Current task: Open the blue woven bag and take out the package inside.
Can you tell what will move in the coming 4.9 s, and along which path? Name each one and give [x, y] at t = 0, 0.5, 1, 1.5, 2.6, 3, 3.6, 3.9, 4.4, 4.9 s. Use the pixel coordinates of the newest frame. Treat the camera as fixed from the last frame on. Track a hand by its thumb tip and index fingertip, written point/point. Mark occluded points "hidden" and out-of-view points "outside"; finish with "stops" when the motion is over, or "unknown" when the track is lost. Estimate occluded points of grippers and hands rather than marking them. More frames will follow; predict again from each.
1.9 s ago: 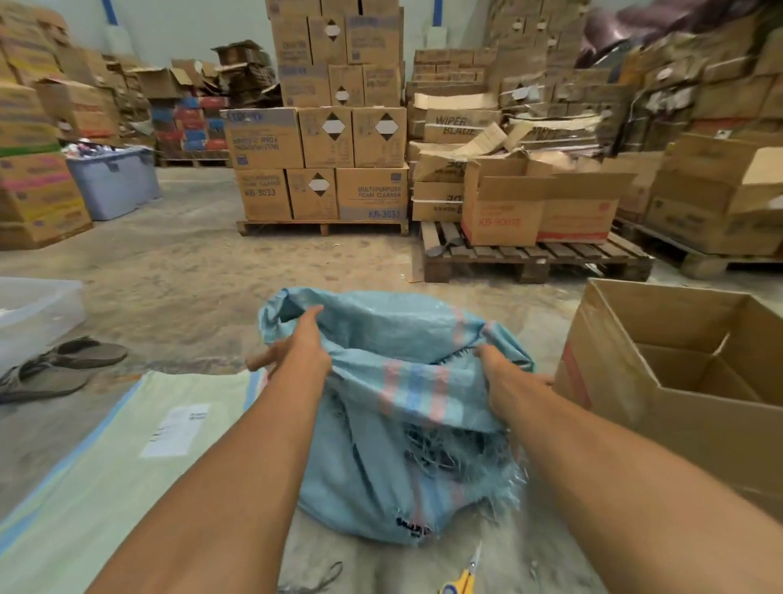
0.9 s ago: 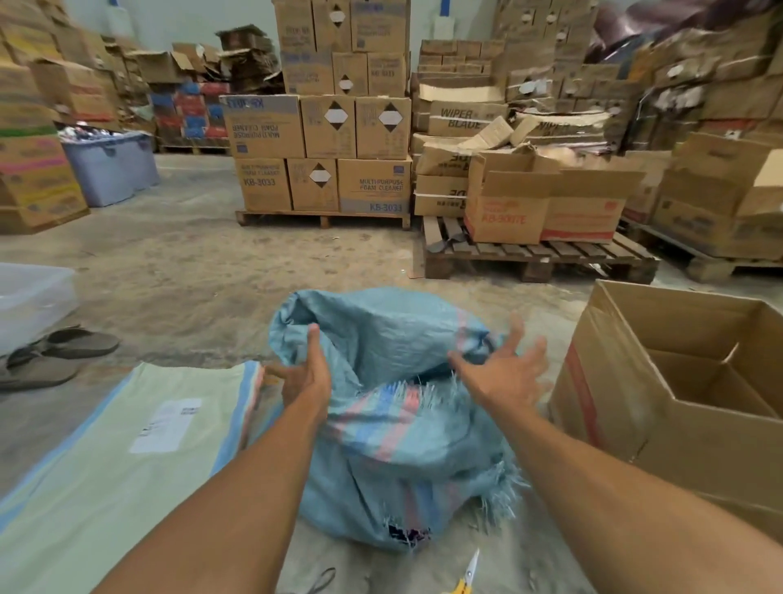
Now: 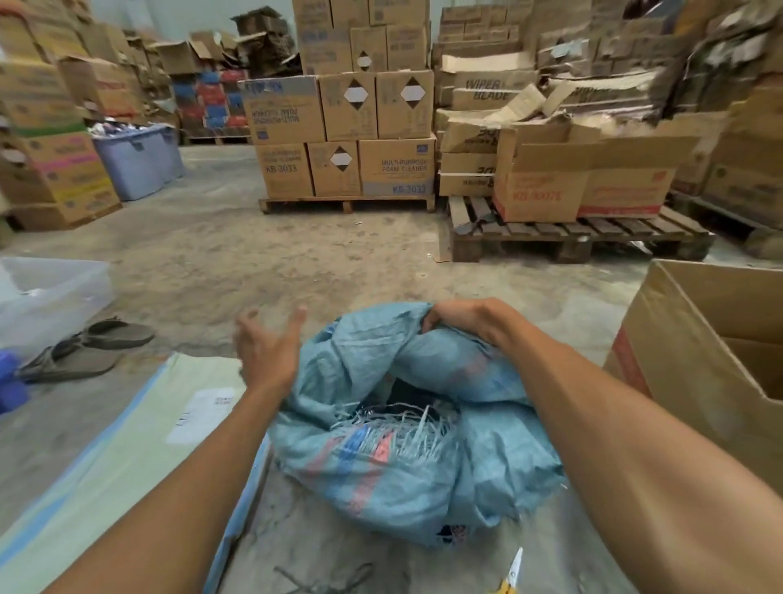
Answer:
blue woven bag: [410, 423] [402, 417] [391, 406] [397, 438] [420, 454] [438, 467] [409, 434] [413, 448] [415, 461] [435, 457]
left hand: [309, 309]/[259, 313] [337, 345]/[338, 348] [309, 291]/[305, 320] [286, 360]/[295, 374] [346, 381]/[344, 390] [359, 375]/[282, 372] [292, 432]/[300, 429] [279, 445]/[299, 428] [351, 436]/[310, 389] [334, 396]/[344, 414]
right hand: [428, 335]/[433, 347] [427, 312]/[462, 294] [493, 331]/[485, 336] [482, 332]/[509, 323] [502, 379]/[513, 384] [486, 371]/[505, 363] [527, 384]/[504, 393] [552, 442]/[514, 458] [473, 429]/[484, 342] [500, 355]/[496, 364]

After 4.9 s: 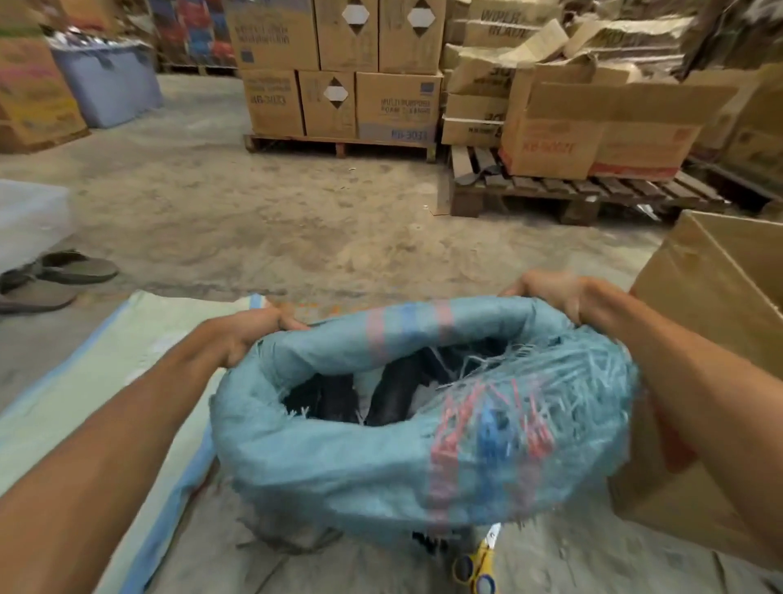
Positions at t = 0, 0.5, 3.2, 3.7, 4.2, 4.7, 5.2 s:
blue woven bag: [418, 414] [415, 430] [389, 400] [398, 430] [401, 414] [397, 431] [402, 385]
left hand: [308, 342]/[318, 362] [337, 340]/[275, 297] [297, 423]/[303, 419] [284, 335]/[272, 377] [295, 312]/[307, 335] [285, 439]/[262, 469] [322, 463]/[319, 456]
right hand: [502, 306]/[496, 315] [504, 317]/[521, 330] [532, 378]/[510, 391] [452, 348]/[462, 351] [482, 311]/[496, 330] [504, 416]/[587, 397] [562, 369]/[522, 355]

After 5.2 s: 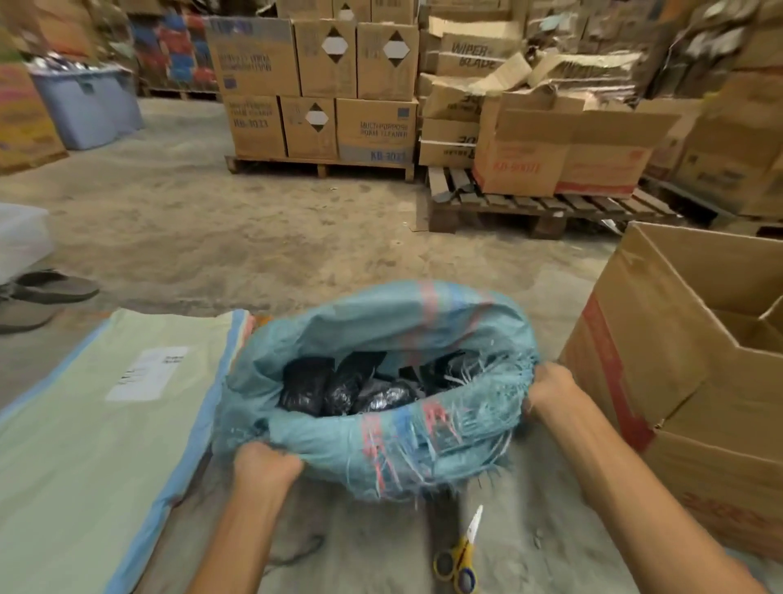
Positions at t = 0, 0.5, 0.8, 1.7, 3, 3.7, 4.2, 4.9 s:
blue woven bag: [382, 386] [394, 381] [383, 402] [386, 404] [400, 432] stops
small black wrapped parcel: [387, 397] [387, 397] [387, 397] hidden [367, 430] [370, 430] [184, 452] outside
black wrapped cylinder with white label: [431, 405] [431, 405] [431, 405] hidden [444, 413] [439, 420] [315, 391] outside
left hand: [306, 462]/[304, 457] [319, 373]/[323, 380] [263, 411]/[207, 388] [292, 327]/[290, 338] [390, 457]/[360, 405] [395, 450]/[360, 406] [244, 432]/[183, 385] outside
right hand: [528, 364]/[492, 353] [488, 364]/[496, 383] [511, 367]/[548, 345] [464, 333]/[471, 341] [426, 413]/[445, 387] [432, 450]/[444, 382] [284, 433]/[330, 306] outside

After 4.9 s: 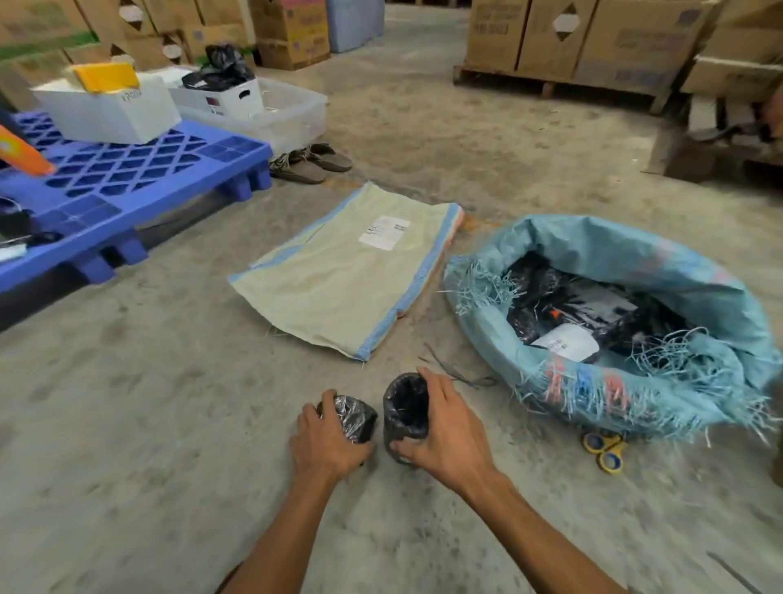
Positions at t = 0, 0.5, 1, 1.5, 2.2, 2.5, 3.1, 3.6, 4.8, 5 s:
large black taped parcel: [529, 279] [512, 277] [499, 276] [514, 266] [533, 154] [359, 290] [290, 442] [256, 460] [248, 443] [248, 443]
black wrapped cylinder with white label: [563, 342] [563, 342] [549, 351] [551, 342] [672, 217] [519, 368] [444, 505] [419, 498] hidden hidden
flat black parcel with orange sticker: [597, 309] [597, 309] [597, 309] [597, 309] [597, 309] [597, 309] [597, 309] [597, 309] [581, 319] [577, 326]
left hand: [376, 440]/[335, 396] [545, 270]/[543, 272] [520, 294]/[511, 264] [527, 276]/[524, 264] [567, 139]/[539, 119] [347, 294]/[344, 286] [263, 458]/[267, 451] [224, 480]/[228, 478] [546, 340]/[509, 312] [540, 351]/[499, 306]
right hand: [387, 442]/[420, 364] [609, 311]/[597, 295] [573, 365]/[533, 323] [575, 357]/[536, 321] [636, 238]/[648, 205] [491, 414]/[517, 329] [420, 562]/[446, 471] [392, 548]/[426, 465] [583, 312]/[588, 328] [579, 307]/[586, 337]

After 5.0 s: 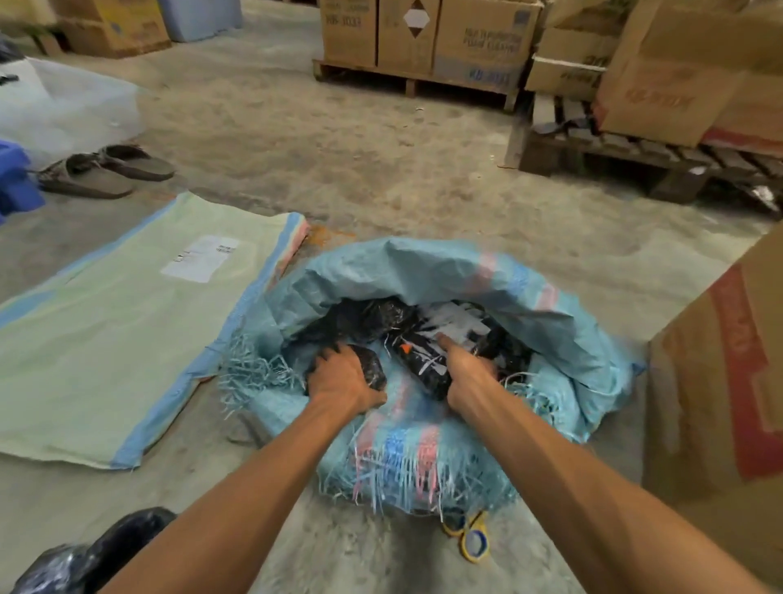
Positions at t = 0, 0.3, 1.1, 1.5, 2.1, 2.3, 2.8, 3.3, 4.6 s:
blue woven bag: [426, 370] [426, 370] [426, 370] [426, 370] [426, 370] [426, 370] [426, 370] [426, 370] [456, 347]
small round black wrapped parcel: [361, 369] [373, 374] outside outside outside outside hidden hidden hidden
flat black parcel with orange sticker: [445, 343] [444, 340] [429, 370] [328, 561] outside outside outside stops
black parcel with shipping label: hidden hidden hidden hidden hidden hidden hidden [346, 338] [401, 295]
rectangular black parcel with barcode label: hidden hidden hidden [410, 345] [410, 345] [410, 345] [410, 345] [415, 343] [527, 305]
left hand: [388, 397]/[337, 344] [400, 401]/[347, 335] outside outside outside/[31, 544] outside/[30, 544] [369, 395]/[357, 400] [351, 315]/[342, 327] [404, 313]/[367, 291]
right hand: [433, 330]/[453, 357] [434, 321]/[459, 357] [425, 400]/[431, 403] outside outside outside [459, 388]/[450, 399] [409, 330]/[431, 352] [543, 305]/[542, 253]

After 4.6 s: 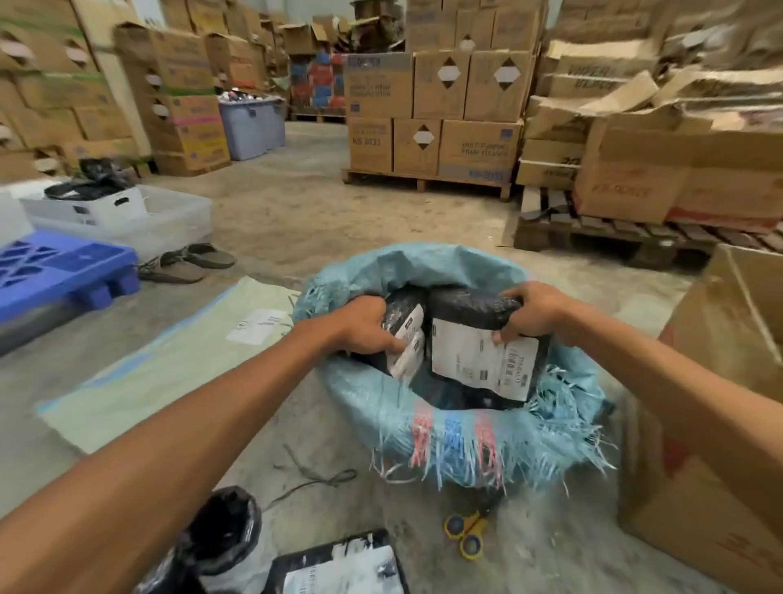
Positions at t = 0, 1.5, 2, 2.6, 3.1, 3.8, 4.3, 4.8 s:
blue woven bag: [447, 380] [437, 410] [437, 410] [437, 410] [437, 410] [437, 410] [437, 410] [413, 383]
black parcel with shipping label: [398, 333] outside outside outside hidden hidden hidden hidden
rectangular black parcel with barcode label: [487, 344] [334, 546] outside outside hidden hidden hidden hidden
long black wrapped parcel with white label: [473, 389] [473, 389] [473, 389] [479, 381] [484, 375] [502, 370] [506, 372] [455, 329]
small black wrapped packet: hidden hidden hidden hidden hidden [473, 399] [457, 400] [390, 397]
left hand: [404, 350]/[381, 337] outside outside [258, 438]/[249, 412] [454, 391]/[454, 395] [502, 389]/[464, 383] [485, 391]/[463, 366] [405, 371]/[400, 363]
right hand: [498, 344]/[500, 311] [368, 560]/[370, 535] outside [397, 399]/[408, 403] [492, 378]/[489, 366] [504, 374]/[488, 364] [522, 376]/[511, 369] [456, 342]/[455, 326]

